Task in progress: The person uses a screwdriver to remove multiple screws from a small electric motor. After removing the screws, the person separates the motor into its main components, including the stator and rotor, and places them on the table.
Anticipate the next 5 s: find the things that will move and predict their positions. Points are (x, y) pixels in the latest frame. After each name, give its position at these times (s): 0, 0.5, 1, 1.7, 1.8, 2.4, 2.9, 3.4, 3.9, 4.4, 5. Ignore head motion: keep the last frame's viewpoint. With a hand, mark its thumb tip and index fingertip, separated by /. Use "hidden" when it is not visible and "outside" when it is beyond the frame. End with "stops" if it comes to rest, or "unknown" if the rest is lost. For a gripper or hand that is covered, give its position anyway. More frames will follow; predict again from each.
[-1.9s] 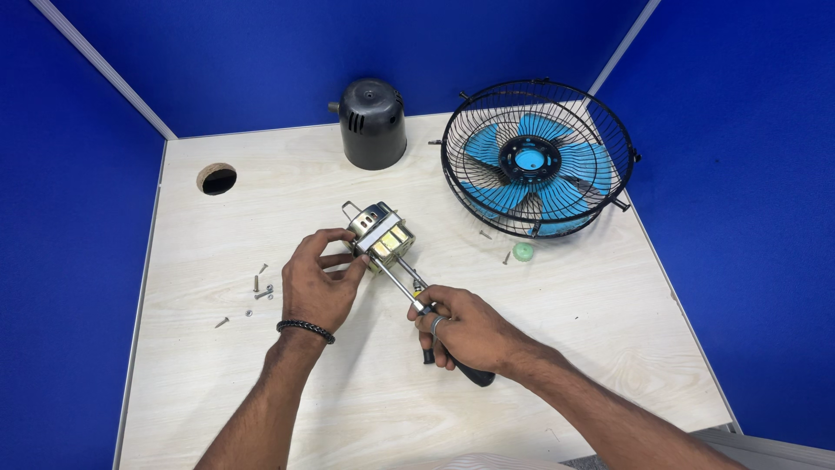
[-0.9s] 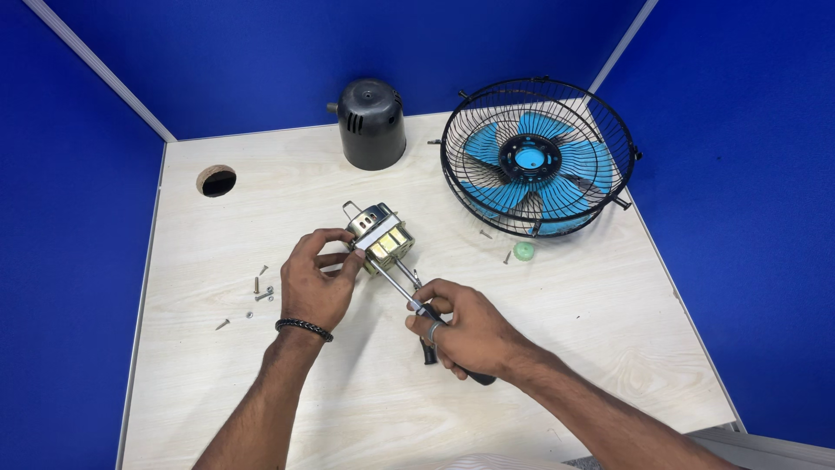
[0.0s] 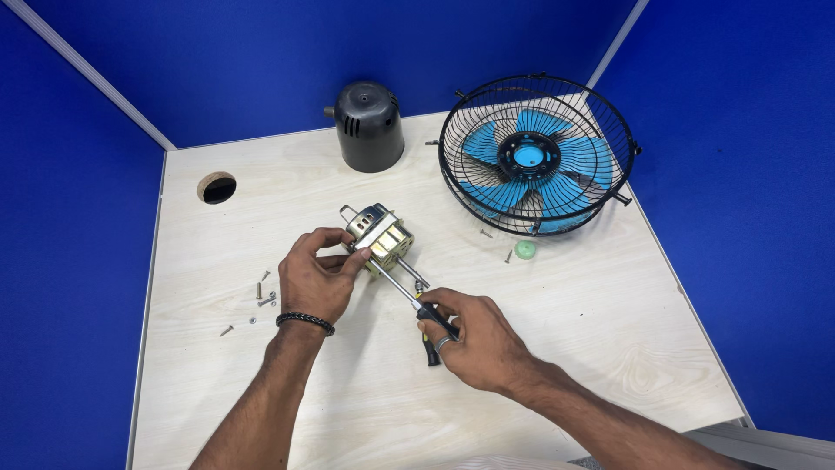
right hand: (421, 327)/(418, 306) (436, 332)/(448, 310) (431, 335)/(440, 313) (437, 327)/(444, 305) (437, 327)/(442, 309) (430, 332)/(432, 321) (441, 327)/(434, 314) (426, 328)/(430, 327) (428, 335)/(432, 305) (429, 321)/(424, 308) (413, 333)/(415, 327)

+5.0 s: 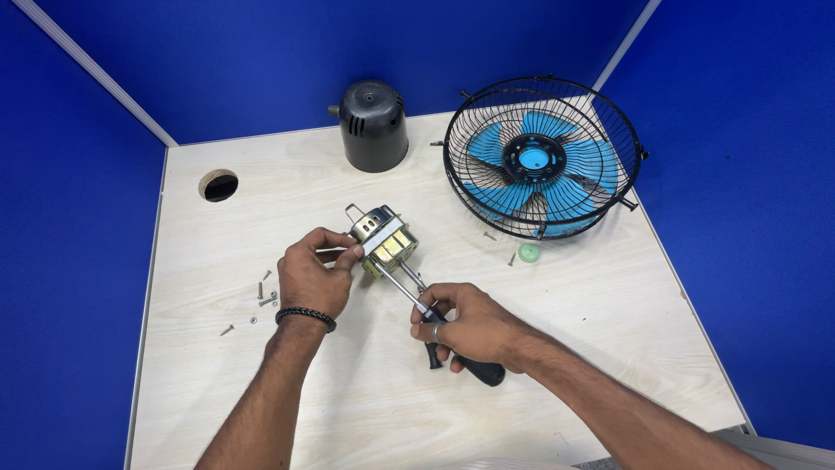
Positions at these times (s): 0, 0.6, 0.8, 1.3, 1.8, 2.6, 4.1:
right hand: (418, 335)/(420, 329) (414, 342)/(413, 308) (411, 329)/(416, 314) (430, 346)/(424, 317) (422, 319)/(417, 328) (420, 332)/(419, 327) (416, 349)/(418, 324)

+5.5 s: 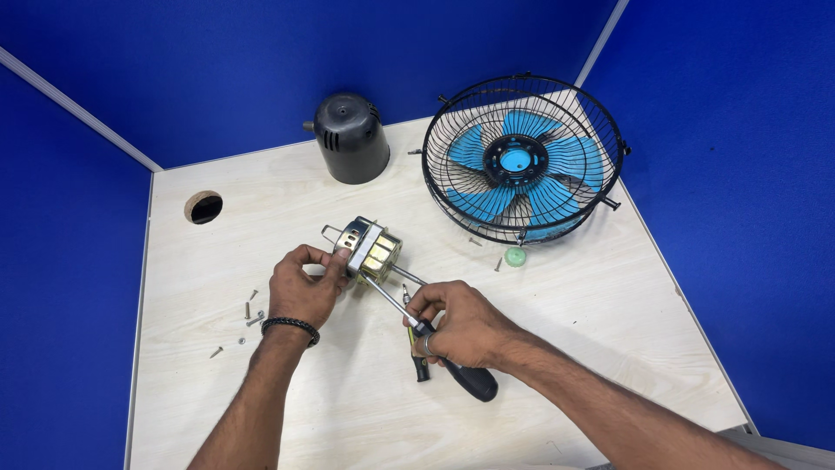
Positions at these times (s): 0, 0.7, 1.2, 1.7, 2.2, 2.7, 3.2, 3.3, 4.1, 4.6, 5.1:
right hand: (423, 354)/(412, 328) (420, 345)/(412, 322) (421, 317)/(409, 329) (411, 342)/(410, 327) (409, 347)/(410, 317) (417, 326)/(410, 318) (418, 316)/(409, 323) (430, 321)/(408, 325) (406, 333)/(403, 329) (418, 341)/(406, 313) (426, 324)/(411, 310)

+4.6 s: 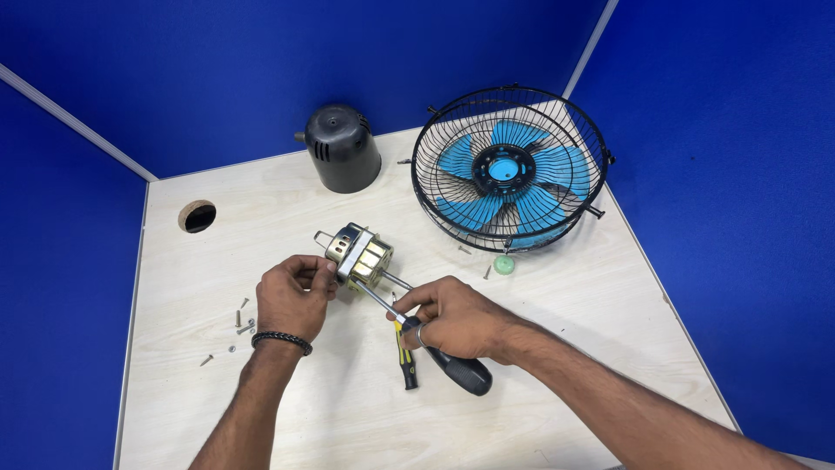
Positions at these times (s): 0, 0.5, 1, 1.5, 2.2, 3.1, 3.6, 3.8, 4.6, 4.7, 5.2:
large black-handled screwdriver: (420, 333) (423, 328) (424, 327) (423, 330) (423, 329) (423, 333) (430, 326) (433, 328) (441, 318) stops
left hand: (331, 267)/(329, 270) (333, 264)/(327, 275) (330, 265)/(328, 275) (325, 264)/(325, 274) (329, 265)/(325, 273) (332, 263)/(331, 269) (335, 266)/(330, 273) (334, 267)/(331, 279) stops
right hand: (408, 348)/(397, 320) (417, 331)/(402, 317) (419, 335)/(402, 323) (416, 339)/(404, 318) (412, 327)/(393, 331) (404, 340)/(396, 337) (410, 337)/(401, 324) (412, 341)/(404, 325) (422, 339)/(414, 315) (426, 340)/(417, 315) (424, 328)/(422, 322)

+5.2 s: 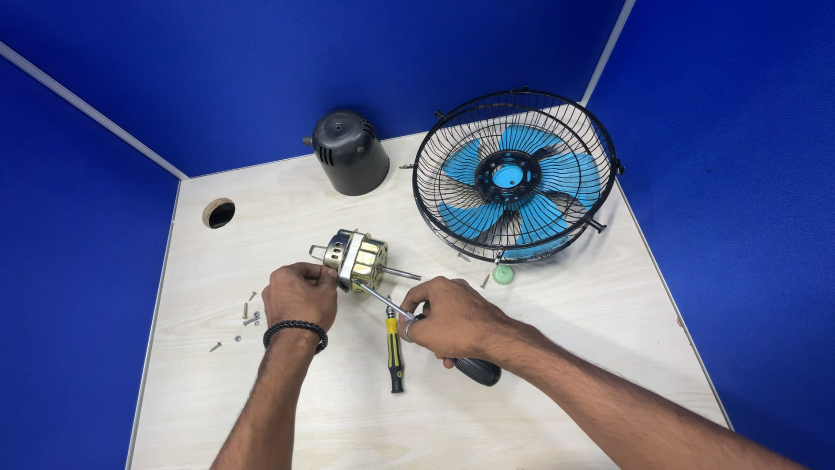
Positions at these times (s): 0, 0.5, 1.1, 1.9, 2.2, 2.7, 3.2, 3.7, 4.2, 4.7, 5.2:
large black-handled screwdriver: (425, 328) (433, 308) (427, 304) (378, 284) (379, 289) (387, 284) (385, 279) (388, 275) (396, 282) stops
left hand: (331, 275)/(331, 282) (335, 271)/(334, 286) (333, 268)/(332, 273) (338, 282)/(338, 282) (338, 281)/(338, 280) (346, 285)/(345, 277) stops
right hand: (406, 331)/(407, 325) (415, 330)/(414, 313) (413, 318)/(413, 320) (364, 296)/(378, 289) (362, 292)/(371, 278) (373, 292)/(378, 274) (367, 281)/(380, 272) (365, 276)/(373, 293) (369, 278)/(370, 286) stops

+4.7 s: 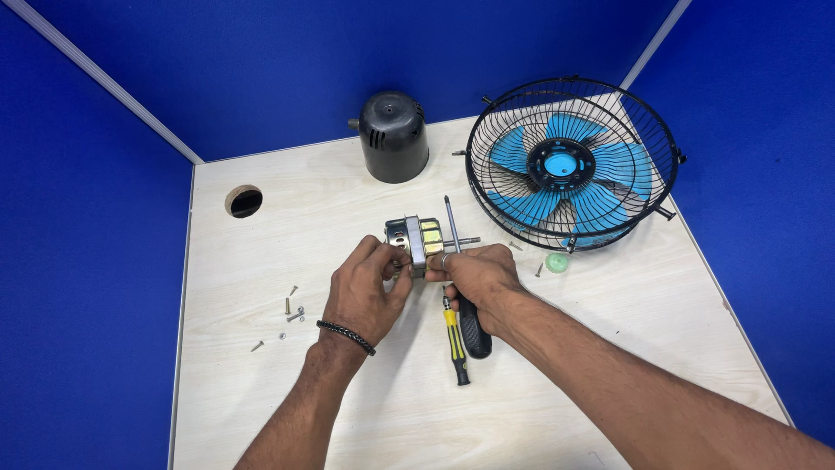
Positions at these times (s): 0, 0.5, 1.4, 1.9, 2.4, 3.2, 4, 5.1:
large black-handled screwdriver: (463, 272) (465, 273) (471, 274) (466, 278) (454, 281) (471, 289) (500, 292) (509, 302)
small metal fastener: hidden hidden hidden hidden (422, 282) (362, 308) (359, 296) hidden
left hand: (407, 273)/(403, 264) (408, 275)/(402, 266) (410, 280)/(400, 272) (414, 279)/(404, 273) (420, 293)/(416, 282) (364, 322)/(359, 311) (356, 309)/(354, 302) (442, 283)/(386, 239)
right hand: (433, 267)/(434, 276) (435, 263)/(434, 271) (449, 253)/(443, 261) (445, 260)/(440, 271) (433, 279)/(428, 292) (455, 302)/(457, 301) (485, 300)/(487, 302) (499, 314)/(503, 314)

